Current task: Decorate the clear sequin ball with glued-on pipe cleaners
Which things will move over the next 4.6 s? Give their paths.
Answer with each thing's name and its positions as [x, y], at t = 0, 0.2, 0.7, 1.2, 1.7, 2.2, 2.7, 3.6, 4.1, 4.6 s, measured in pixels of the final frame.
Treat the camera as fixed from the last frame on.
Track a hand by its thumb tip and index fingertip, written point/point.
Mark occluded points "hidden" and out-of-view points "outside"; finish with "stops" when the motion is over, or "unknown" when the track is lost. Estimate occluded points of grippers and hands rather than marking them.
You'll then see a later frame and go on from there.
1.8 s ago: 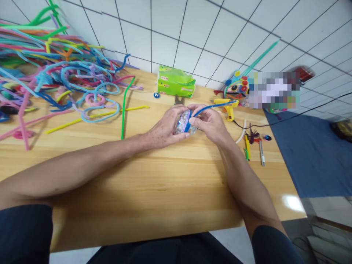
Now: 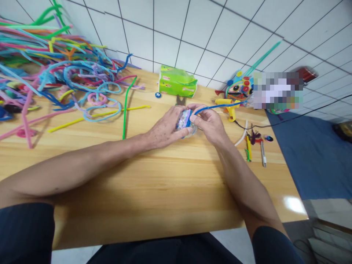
dark blue pipe cleaner: [197, 112] [198, 112] [198, 112] [197, 113] [199, 113] [198, 112] [196, 113] [197, 113] [194, 116] [192, 120]

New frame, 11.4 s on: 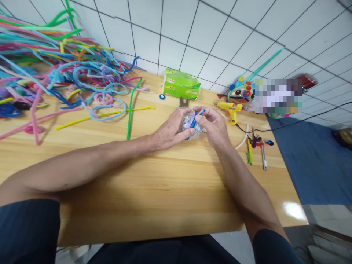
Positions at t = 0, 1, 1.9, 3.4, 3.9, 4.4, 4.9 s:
right hand: [194, 117]/[198, 118] [191, 119]/[196, 119] [191, 120]/[196, 120] [192, 126]/[190, 126] [218, 107]/[211, 113] [198, 121]/[194, 117] [195, 121]/[197, 120]

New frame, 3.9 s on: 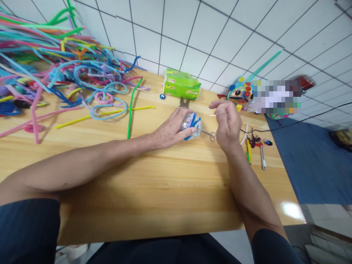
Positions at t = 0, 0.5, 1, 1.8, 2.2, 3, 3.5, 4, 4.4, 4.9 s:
left hand: [194, 130]/[195, 115] [194, 131]/[195, 115] [195, 131]/[196, 115] [195, 139]/[199, 121] [195, 136]/[198, 118] [196, 136]/[195, 113] [194, 131]/[195, 114] [195, 132]/[196, 115] [194, 132]/[196, 114] [193, 130]/[194, 114]
right hand: [218, 107]/[211, 113] [199, 121]/[195, 117] [196, 120]/[198, 120] [197, 127]/[196, 127] [197, 125]/[198, 126] [192, 122]/[195, 122] [194, 122]/[197, 116] [193, 124]/[194, 118] stops

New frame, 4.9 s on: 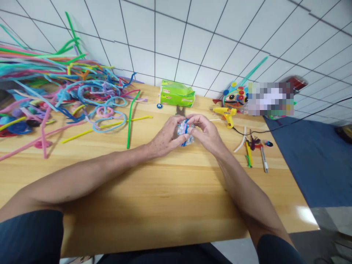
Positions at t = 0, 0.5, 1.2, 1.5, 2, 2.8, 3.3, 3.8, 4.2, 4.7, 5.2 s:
yellow hot glue gun: [227, 114] [227, 114] [227, 114] [227, 114] [227, 114] [232, 120] [220, 129] [217, 130] stops
right hand: [188, 130]/[189, 125] [187, 129]/[187, 126] [188, 128]/[188, 124] [187, 128]/[189, 124] [211, 115]/[209, 118] [222, 128]/[220, 129] [207, 137]/[213, 139] [208, 134]/[210, 136] [211, 138]/[213, 133] [213, 139]/[211, 135] [212, 140]/[212, 137]

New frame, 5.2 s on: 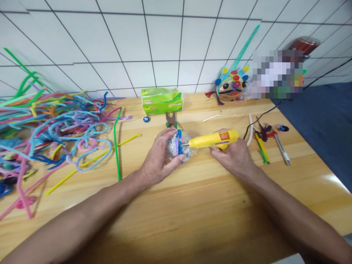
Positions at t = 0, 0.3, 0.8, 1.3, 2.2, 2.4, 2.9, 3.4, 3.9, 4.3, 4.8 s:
yellow hot glue gun: [215, 140] [215, 140] [215, 142] [215, 141] [216, 111] stops
small metal scissors: [208, 143] [208, 143] [208, 143] [208, 143] [208, 143] [208, 143] [214, 141] [193, 148] [193, 149] stops
right hand: [213, 146]/[213, 142] [214, 146]/[213, 143] [215, 148]/[213, 144] [215, 148]/[213, 145] [220, 119]/[227, 107] [210, 138]/[210, 133] [213, 143]/[210, 143] [198, 150]/[187, 150] stops

